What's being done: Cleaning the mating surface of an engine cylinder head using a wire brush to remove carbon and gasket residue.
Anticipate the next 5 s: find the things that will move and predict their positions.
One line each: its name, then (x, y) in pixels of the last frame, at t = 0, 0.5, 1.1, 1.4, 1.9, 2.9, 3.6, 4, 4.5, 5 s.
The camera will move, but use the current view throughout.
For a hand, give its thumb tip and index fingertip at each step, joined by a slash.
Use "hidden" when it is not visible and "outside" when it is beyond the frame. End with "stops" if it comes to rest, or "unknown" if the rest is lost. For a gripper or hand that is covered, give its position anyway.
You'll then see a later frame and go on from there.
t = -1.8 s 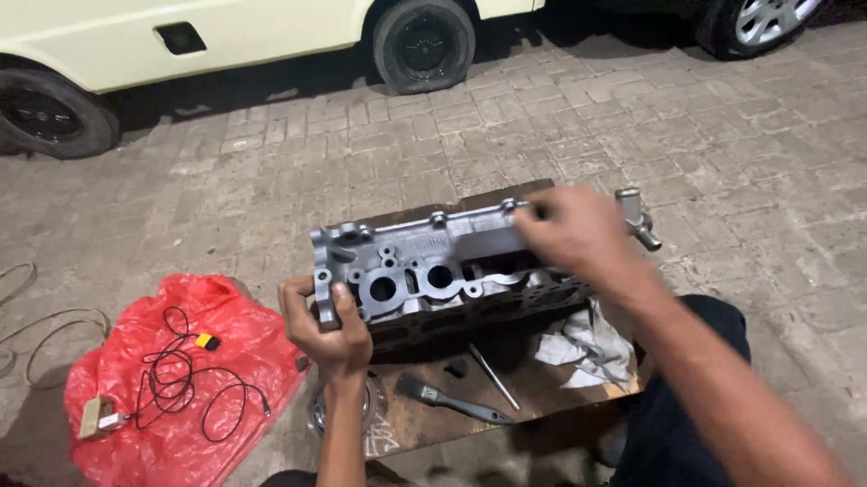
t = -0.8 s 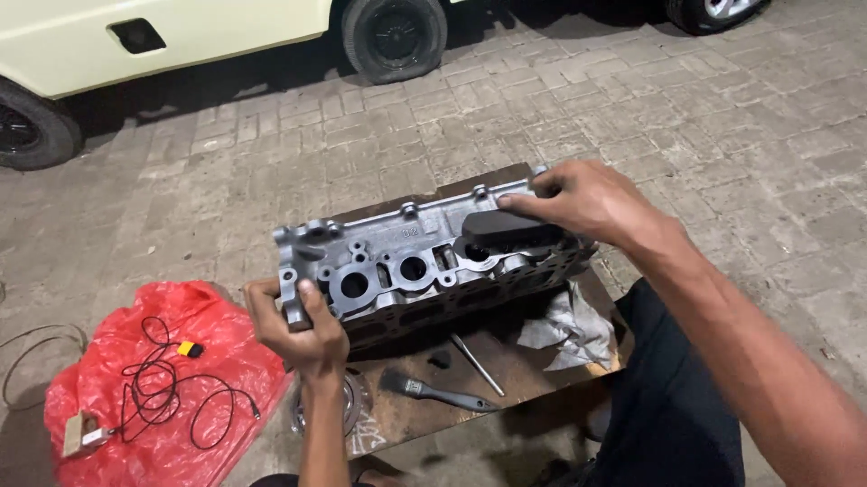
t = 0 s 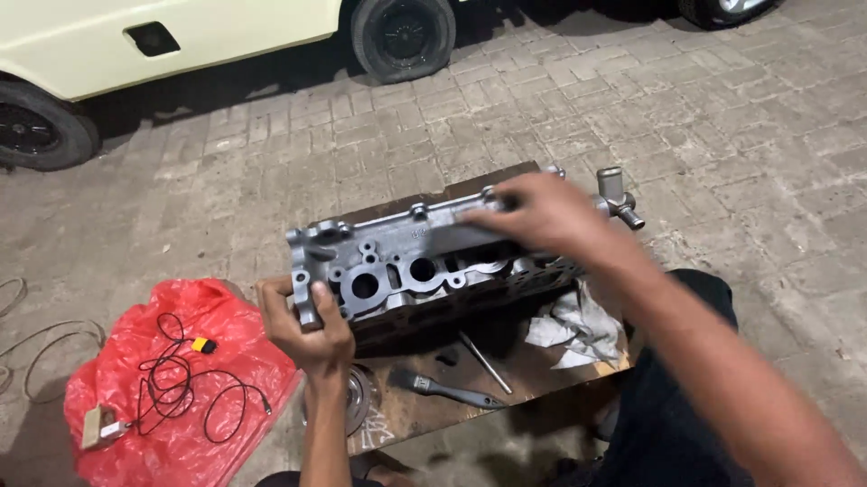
dark-handled wire brush: (493, 231) (502, 231) (569, 200) (609, 217) (566, 275) (525, 261) (505, 221) (511, 227) (516, 242) (532, 293)
right hand: (471, 226)/(508, 237) (480, 227)/(505, 221) (544, 194)/(567, 211) (617, 215)/(615, 206) (602, 323)/(586, 262) (546, 333)/(526, 244) (522, 280)/(507, 198) (526, 289)/(510, 218) (533, 301)/(519, 218) (551, 352)/(534, 260)

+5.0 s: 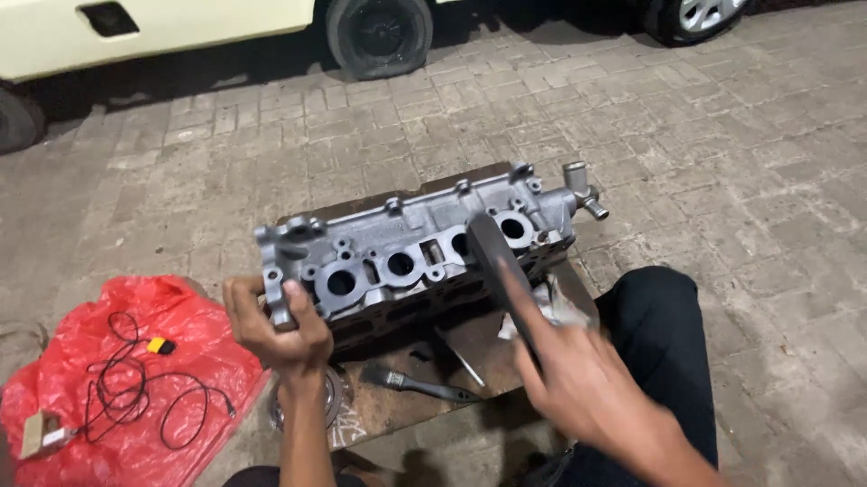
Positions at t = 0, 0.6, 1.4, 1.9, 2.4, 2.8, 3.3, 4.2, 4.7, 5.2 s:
dark-handled wire brush: (507, 283) (488, 271) (472, 269) (442, 224) (445, 263) (443, 269) (449, 289) (426, 237) (446, 284) (453, 292)
right hand: (523, 340)/(509, 250) (500, 339)/(489, 251) (483, 325)/(473, 239) (458, 287)/(453, 202) (465, 345)/(454, 254) (463, 334)/(455, 245) (464, 344)/(457, 254) (446, 308)/(443, 222) (463, 362)/(455, 269) (470, 355)/(461, 259)

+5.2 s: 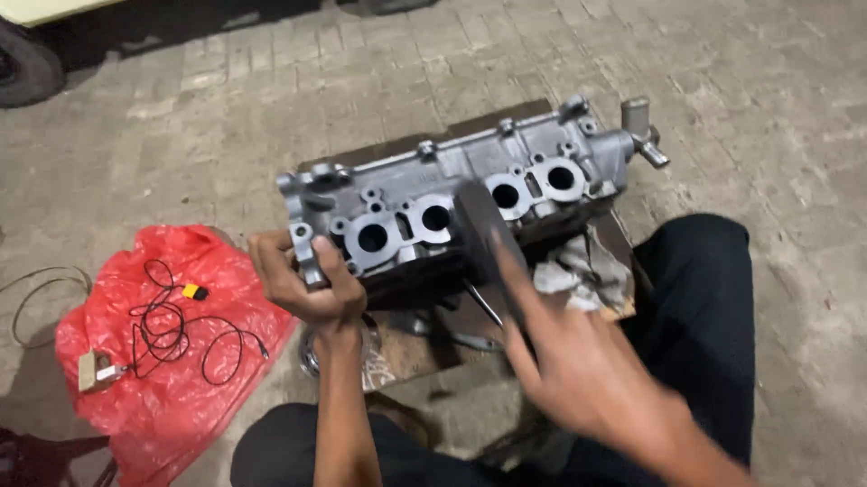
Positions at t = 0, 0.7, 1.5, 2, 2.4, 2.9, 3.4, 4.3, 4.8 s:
dark-handled wire brush: (496, 253) (490, 232) (490, 268) (493, 260) (511, 299) (563, 350) (535, 360) stops
left hand: (319, 236)/(306, 239) (315, 238)/(306, 241) (325, 239)/(314, 241) (327, 249)/(314, 249) (324, 249)/(313, 246) (319, 238)/(310, 242) (320, 241)/(295, 226) (373, 282)/(308, 284) (457, 241)/(445, 187)
right hand: (511, 320)/(507, 218) (502, 311)/(500, 210) (500, 337)/(502, 241) (505, 318)/(506, 228) (534, 366)/(523, 275) (581, 385)/(567, 353) (554, 373)/(536, 359) stops

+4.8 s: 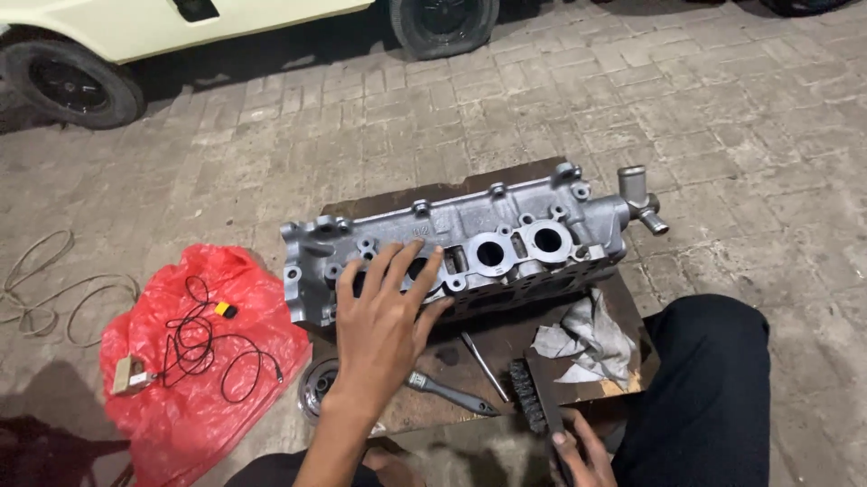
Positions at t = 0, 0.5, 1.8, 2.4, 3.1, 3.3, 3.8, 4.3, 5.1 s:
dark-handled wire brush: (545, 413) (542, 407) (581, 297) (502, 272) (507, 308) (470, 222) (509, 292) (520, 340) (527, 372)
left hand: (449, 298)/(437, 247) (448, 298)/(449, 276) (327, 282)/(286, 238) (315, 280)/(299, 250) (310, 276)/(295, 251) (312, 278)/(297, 252) (311, 278)/(301, 254) (315, 277)/(303, 252) (321, 291)/(302, 263)
right hand: (558, 432)/(548, 417) (556, 431)/(547, 412) (602, 367)/(607, 295) (518, 321)/(505, 241) (515, 365)/(510, 274) (481, 285)/(478, 197) (513, 358)/(513, 261) (530, 404)/(532, 307) (532, 403)/(530, 343)

